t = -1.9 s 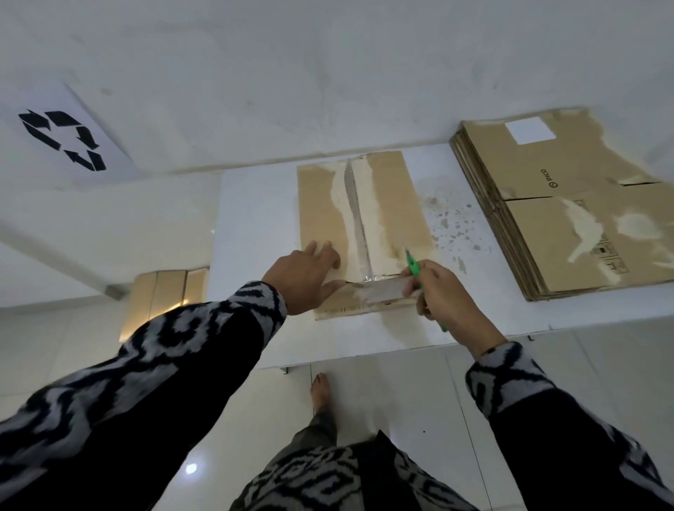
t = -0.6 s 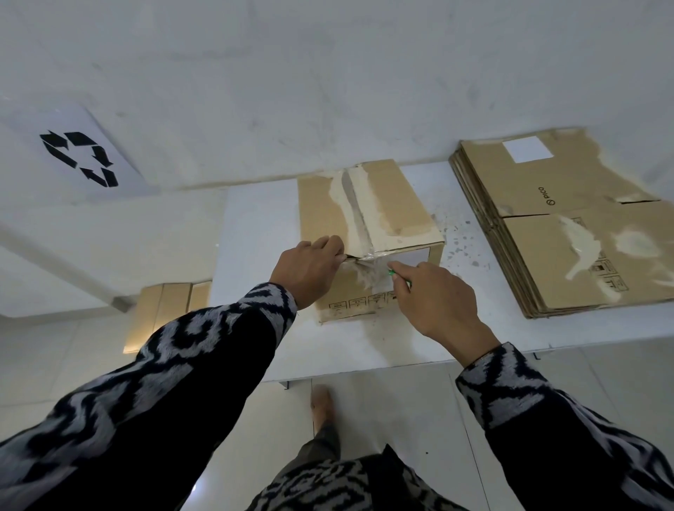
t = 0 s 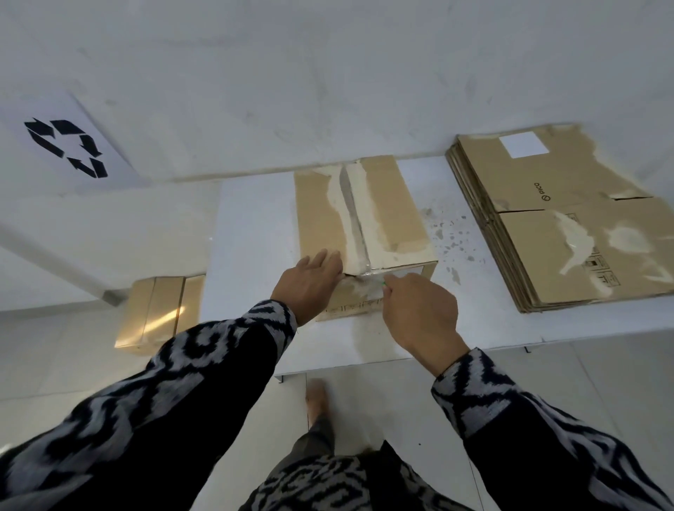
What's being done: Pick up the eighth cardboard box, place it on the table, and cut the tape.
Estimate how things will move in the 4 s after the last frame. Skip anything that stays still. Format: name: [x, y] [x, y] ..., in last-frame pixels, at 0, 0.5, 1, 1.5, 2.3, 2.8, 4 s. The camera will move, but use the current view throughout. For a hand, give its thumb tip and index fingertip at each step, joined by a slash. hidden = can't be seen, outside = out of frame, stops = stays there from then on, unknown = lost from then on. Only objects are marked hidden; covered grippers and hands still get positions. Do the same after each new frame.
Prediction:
green-handled knife: [384, 287] [389, 299] [386, 292] [413, 300] [407, 303] [396, 298] [413, 298]
left hand: [339, 271]/[334, 257] [345, 271]/[332, 265] [341, 274]/[333, 260] [340, 285]/[337, 274] [341, 289]/[336, 276] [345, 285]/[336, 269] [358, 232]/[357, 241]
right hand: [397, 285]/[391, 290] [397, 297]/[391, 290] [395, 291]/[391, 291] [424, 303]/[405, 309] [416, 302]/[397, 308] [404, 296]/[388, 308] [427, 297]/[408, 309]

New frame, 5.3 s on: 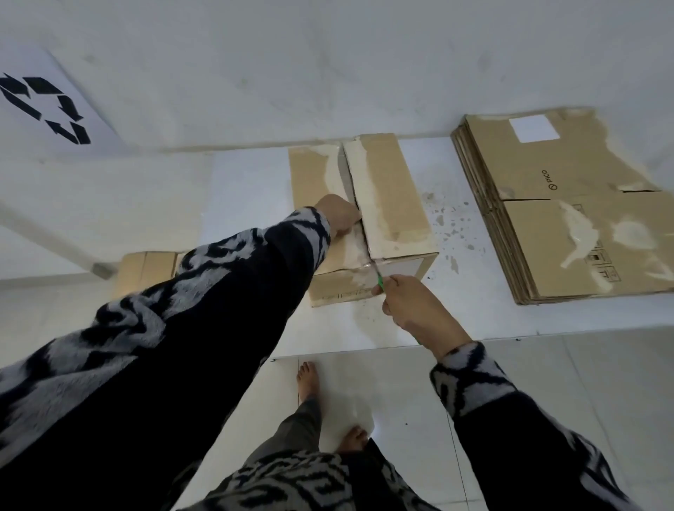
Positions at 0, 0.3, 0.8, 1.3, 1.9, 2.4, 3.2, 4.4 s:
brown cardboard box with white label: [360, 217] [359, 217] [363, 214] [324, 208] [302, 206] [341, 212] stops
green-handled knife: [381, 283] [382, 291] [441, 281] hidden hidden [453, 298] [438, 271] [353, 272]
left hand: [357, 208]/[361, 215] [340, 240]/[334, 214] [360, 276]/[334, 214] [270, 235]/[233, 207] [304, 216]/[264, 196] [335, 228]/[315, 195] [322, 262]/[322, 242] [319, 260]/[321, 247]
right hand: [388, 277]/[374, 291] [390, 293]/[372, 306] [441, 277]/[448, 280] [402, 227]/[396, 243] [370, 184]/[397, 164] [403, 229]/[423, 240] [434, 276]/[423, 268] [369, 284]/[358, 261]

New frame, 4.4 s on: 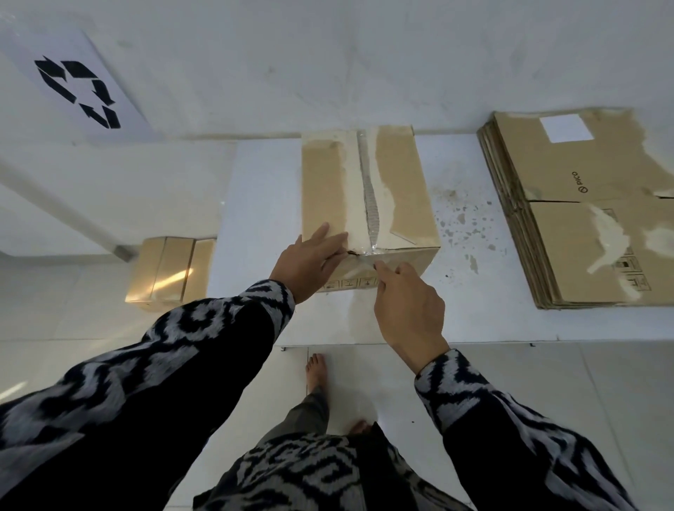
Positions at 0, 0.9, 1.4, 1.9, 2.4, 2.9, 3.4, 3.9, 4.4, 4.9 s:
green-handled knife: [373, 266] [372, 257] [378, 259] [400, 243] [405, 251] [404, 283] [400, 286] [372, 273] [472, 272] [477, 288]
left hand: [339, 252]/[342, 239] [339, 251]/[334, 243] [347, 243]/[345, 247] [342, 241]/[341, 237] [342, 259]/[344, 249] [333, 251]/[337, 227] [334, 251]/[336, 231] [335, 249]/[332, 247] [335, 254]/[339, 233] [314, 238]/[303, 223]
right hand: [388, 278]/[379, 254] [391, 285]/[382, 250] [396, 277]/[387, 255] [408, 247]/[394, 230] [417, 257]/[400, 244] [414, 284]/[399, 270] [403, 273]/[390, 272] [376, 271]/[369, 278] [467, 287]/[472, 276] [428, 223]/[438, 213]

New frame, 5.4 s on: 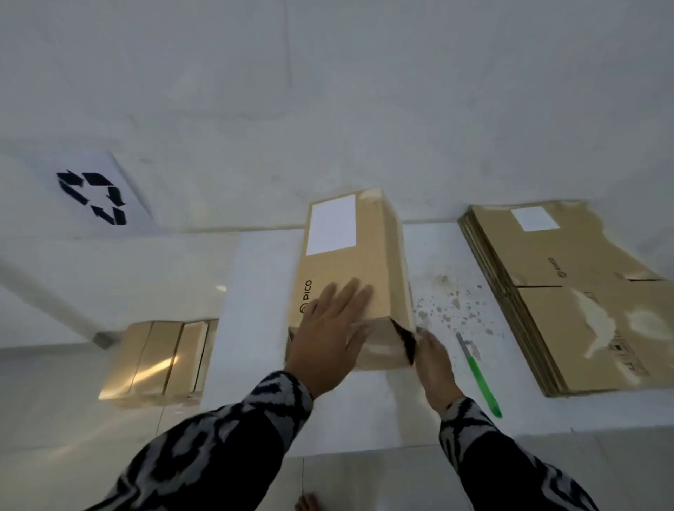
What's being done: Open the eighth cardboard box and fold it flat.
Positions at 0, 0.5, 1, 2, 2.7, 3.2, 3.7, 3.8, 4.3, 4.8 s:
brown cardboard box with white label: [350, 279] [399, 286] [397, 286] [397, 289] [393, 288] [395, 285] [385, 281] [385, 285] [363, 343] [358, 356]
left hand: [367, 324]/[367, 286] [427, 331]/[405, 284] [340, 307]/[348, 330] [415, 275]/[387, 285] [404, 275]/[405, 257] [400, 265]/[392, 254] [330, 295]/[340, 280] [336, 303]/[332, 294] [299, 342]/[289, 346] [286, 410]/[251, 400]
right hand: [423, 329]/[405, 336] [510, 276]/[499, 264] [410, 317]/[413, 276] [464, 278]/[453, 288] [452, 271]/[446, 261] [397, 302]/[424, 272] [401, 280]/[424, 266] [403, 278]/[425, 264] [360, 310]/[387, 293] [413, 402]/[449, 390]

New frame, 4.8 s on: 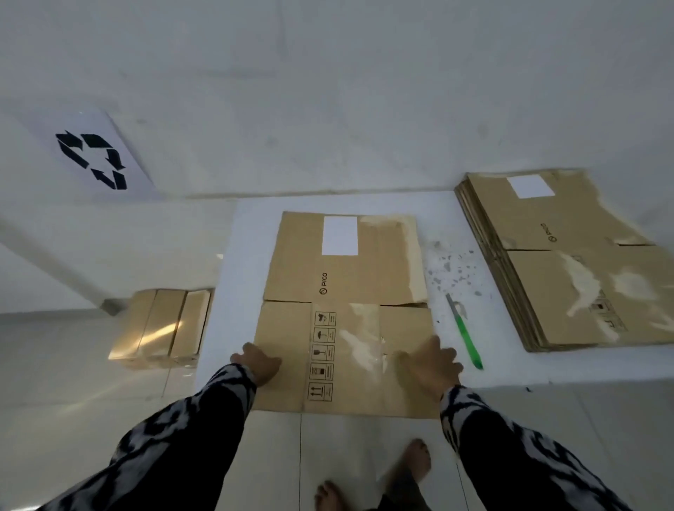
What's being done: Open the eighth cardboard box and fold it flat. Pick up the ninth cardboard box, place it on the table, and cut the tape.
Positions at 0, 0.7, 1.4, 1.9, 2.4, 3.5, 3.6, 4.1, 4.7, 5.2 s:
brown cardboard box with white label: [348, 309] [357, 303] [574, 247] [585, 254] [582, 254] stops
left hand: [280, 358]/[248, 349] [290, 338]/[290, 356] [534, 276]/[526, 279] [555, 300]/[527, 297] [553, 305]/[522, 295] [551, 313]/[516, 305] [546, 326]/[523, 322] [398, 421]/[391, 412] [215, 386]/[224, 379] [91, 340]/[107, 339]
right hand: [399, 351]/[434, 343] [431, 353]/[425, 343] outside outside outside outside outside [473, 386]/[463, 387] [290, 349]/[277, 350] [164, 314]/[156, 315]

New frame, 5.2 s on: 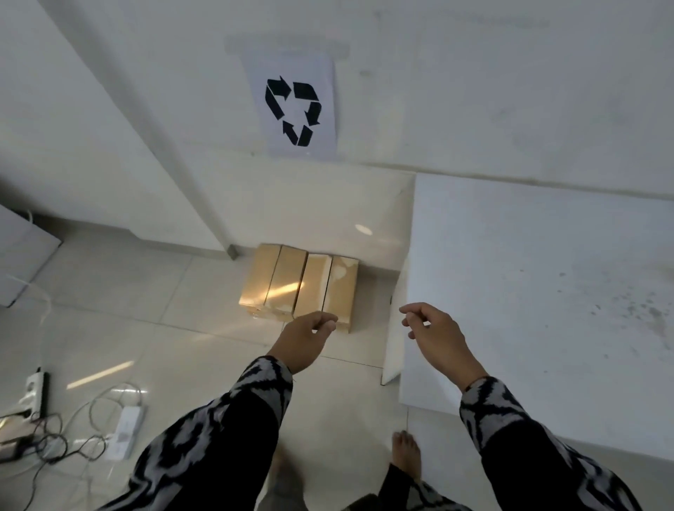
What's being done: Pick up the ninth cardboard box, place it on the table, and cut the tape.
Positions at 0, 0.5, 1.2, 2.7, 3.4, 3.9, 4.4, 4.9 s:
brown cardboard box with white label: [329, 289] [329, 289] [328, 287] [388, 264] [554, 287] [598, 282] [649, 290] [629, 280]
left hand: [332, 322]/[338, 321] [266, 276]/[274, 280] [307, 297]/[302, 291] [316, 242]/[329, 252] [585, 266]/[508, 256] [671, 279]/[561, 253] outside outside
right hand: [412, 312]/[399, 310] [325, 270]/[317, 268] [338, 296]/[345, 301] [459, 278]/[453, 295] outside outside outside outside

